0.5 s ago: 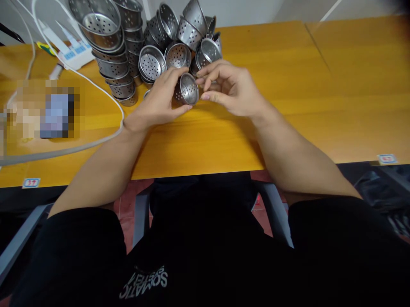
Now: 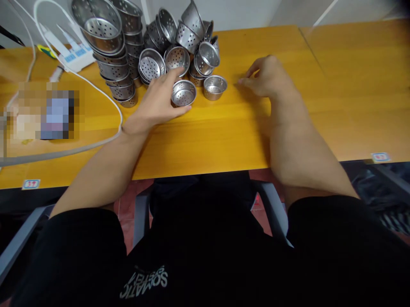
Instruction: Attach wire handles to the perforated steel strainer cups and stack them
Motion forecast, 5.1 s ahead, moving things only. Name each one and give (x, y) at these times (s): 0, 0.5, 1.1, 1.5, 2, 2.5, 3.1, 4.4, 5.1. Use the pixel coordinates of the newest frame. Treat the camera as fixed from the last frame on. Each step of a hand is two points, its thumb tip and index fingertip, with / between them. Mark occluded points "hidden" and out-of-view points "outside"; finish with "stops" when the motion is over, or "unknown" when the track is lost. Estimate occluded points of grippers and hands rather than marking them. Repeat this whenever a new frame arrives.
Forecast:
small perforated steel cup: (183, 94) (182, 97) (181, 95) hidden hidden hidden (183, 103) stops
small perforated steel cup: (215, 87) (215, 87) (200, 80) (188, 88) (186, 90) (184, 89) (183, 90) (180, 94) (180, 94)
perforated steel strainer cup: (207, 58) (207, 58) (207, 58) (207, 58) (207, 58) (207, 58) (207, 58) (189, 77) (186, 81)
thin wire handle: (240, 84) (241, 77) (246, 79) (250, 82) stops
left hand: (182, 109)/(187, 69) (179, 110)/(185, 83) (186, 111)/(191, 73) (190, 110)/(194, 73) (187, 109)/(194, 77) (188, 107)/(191, 72) (186, 106)/(183, 85) (192, 101)/(191, 50) (188, 104)/(201, 61)
right hand: (239, 84)/(243, 83) (234, 77)/(234, 78) (198, 105)/(200, 102) (188, 119)/(189, 106) (186, 105)/(195, 99) (191, 92)/(201, 87) (213, 102)/(224, 98) (185, 103)/(194, 99) (188, 96)/(195, 96)

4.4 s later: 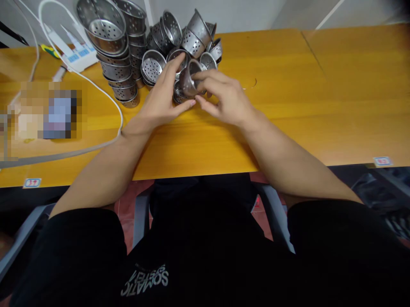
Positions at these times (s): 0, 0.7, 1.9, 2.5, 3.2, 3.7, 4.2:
small perforated steel cup: (183, 99) (183, 99) (183, 99) (186, 106) stops
small perforated steel cup: (181, 91) (181, 91) (181, 91) (186, 99) stops
perforated steel strainer cup: (191, 78) (188, 82) (184, 73) (186, 85) stops
left hand: (194, 103)/(193, 51) (189, 105)/(203, 62) (191, 95)/(184, 53) (188, 103)/(186, 65) (188, 109)/(190, 69) (188, 109)/(194, 69) (189, 111)/(186, 60)
right hand: (187, 104)/(195, 100) (190, 97)/(197, 97) (211, 93)/(224, 82) (193, 103)/(190, 92) (187, 102)/(189, 94) (184, 106)/(184, 96) (201, 82)/(207, 77)

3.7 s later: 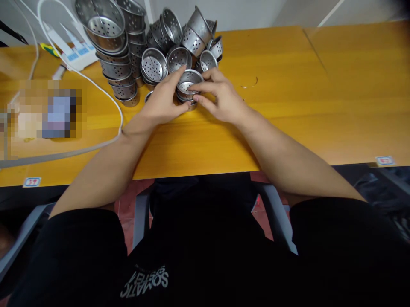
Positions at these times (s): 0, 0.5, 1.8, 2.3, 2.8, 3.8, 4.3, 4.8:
perforated steel strainer cup: (190, 84) (190, 84) (189, 93) stops
perforated steel strainer cup: (208, 61) (208, 61) (193, 72) (190, 74) (189, 79) stops
left hand: (188, 108)/(194, 67) (189, 109)/(187, 58) (193, 104)/(194, 51) (186, 96)/(191, 57) (188, 101)/(194, 61) (186, 102)/(192, 60) (185, 97)/(188, 58) (191, 96)/(189, 61)
right hand: (185, 104)/(185, 94) (202, 81)/(208, 76) (196, 89)/(199, 90) (196, 94)/(194, 90) (191, 100)/(187, 97) (193, 89)/(196, 87) (214, 68)/(224, 72) (215, 86)/(214, 68)

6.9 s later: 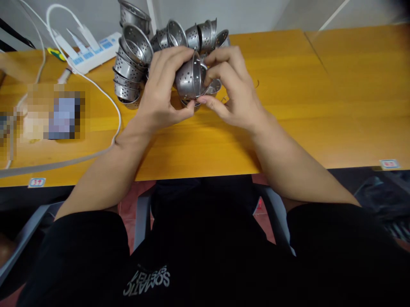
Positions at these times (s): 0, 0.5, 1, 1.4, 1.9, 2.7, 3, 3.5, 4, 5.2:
small perforated steel cup: (192, 108) (192, 108) (192, 108) (192, 108) hidden hidden (199, 100) (221, 90) stops
small perforated steel cup: (193, 103) (193, 103) (193, 103) (193, 103) hidden hidden (200, 94) (222, 84) stops
perforated steel strainer cup: (193, 98) (193, 98) (193, 98) (193, 98) hidden hidden (200, 88) (224, 77) stops
perforated steel strainer cup: hidden hidden (199, 86) (199, 86) (199, 86) (199, 86) (202, 79) (228, 67) stops
wide perforated steel cup: (190, 76) (189, 82) (181, 63) (192, 69) (194, 72) (196, 72) (207, 61) (237, 50) stops
small perforated steel cup: hidden hidden hidden hidden hidden hidden hidden hidden (245, 83) (194, 96)
left hand: (194, 108)/(195, 57) (193, 112)/(196, 58) (187, 90)/(167, 29) (189, 92)/(181, 43) (202, 105)/(195, 47) (194, 105)/(186, 45) (187, 106)/(191, 60) (181, 98)/(189, 74) (175, 114)/(180, 97) (201, 117)/(206, 70)
right hand: (199, 103)/(201, 91) (196, 105)/(206, 95) (227, 64)/(229, 64) (227, 104)/(232, 88) (196, 102)/(187, 80) (192, 100)/(186, 79) (200, 94)/(197, 63) (223, 79)/(231, 51) (261, 50)/(252, 46) (191, 97)/(199, 81)

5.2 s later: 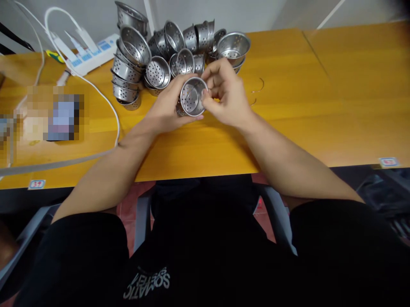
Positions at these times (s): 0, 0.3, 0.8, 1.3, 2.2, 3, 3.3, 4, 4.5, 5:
small perforated steel cup: (193, 96) (191, 99) (189, 105) (189, 108) (188, 99) (187, 92) (189, 95) (193, 85) (200, 94) (200, 97)
small perforated steel cup: (151, 103) (151, 103) (151, 103) (151, 103) (151, 103) (151, 103) (151, 103) (186, 106) (186, 89) (195, 102)
left hand: (200, 117)/(204, 70) (201, 119)/(201, 83) (208, 123)/(200, 96) (208, 124)/(202, 98) (195, 124)/(198, 82) (194, 107)/(188, 86) (196, 111)/(191, 89) (196, 121)/(186, 75) (192, 109)/(186, 72) (199, 121)/(201, 90)
right hand: (190, 97)/(197, 81) (190, 109)/(187, 97) (188, 118)/(189, 108) (188, 121)/(193, 116) (195, 115)/(202, 104) (214, 121)/(223, 109) (196, 113)/(196, 103) (195, 99)/(200, 99) (191, 110)/(200, 105) (189, 106)/(197, 95)

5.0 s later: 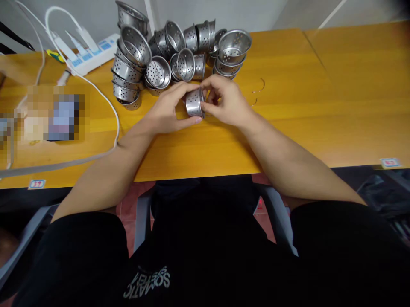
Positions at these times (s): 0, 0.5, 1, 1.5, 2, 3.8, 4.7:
small perforated steel cup: (200, 97) (199, 101) (199, 101) (199, 101) (192, 105) (191, 105) (193, 109)
small perforated steel cup: (195, 102) (190, 92) (192, 94) (191, 89) (193, 94) (192, 96) (193, 102)
perforated steel strainer cup: (185, 65) (185, 65) (185, 65) (185, 65) (185, 65) (190, 59) (189, 82)
left hand: (199, 122)/(201, 90) (196, 115)/(194, 79) (197, 112)/(199, 82) (197, 106)/(191, 66) (198, 108)/(191, 78) (196, 109)/(187, 66) (192, 104)/(197, 61)
right hand: (189, 106)/(197, 95) (191, 100)/(201, 99) (195, 102)/(208, 102) (218, 113)/(219, 109) (217, 110)/(221, 113) (195, 71)/(190, 79) (188, 89)/(193, 94)

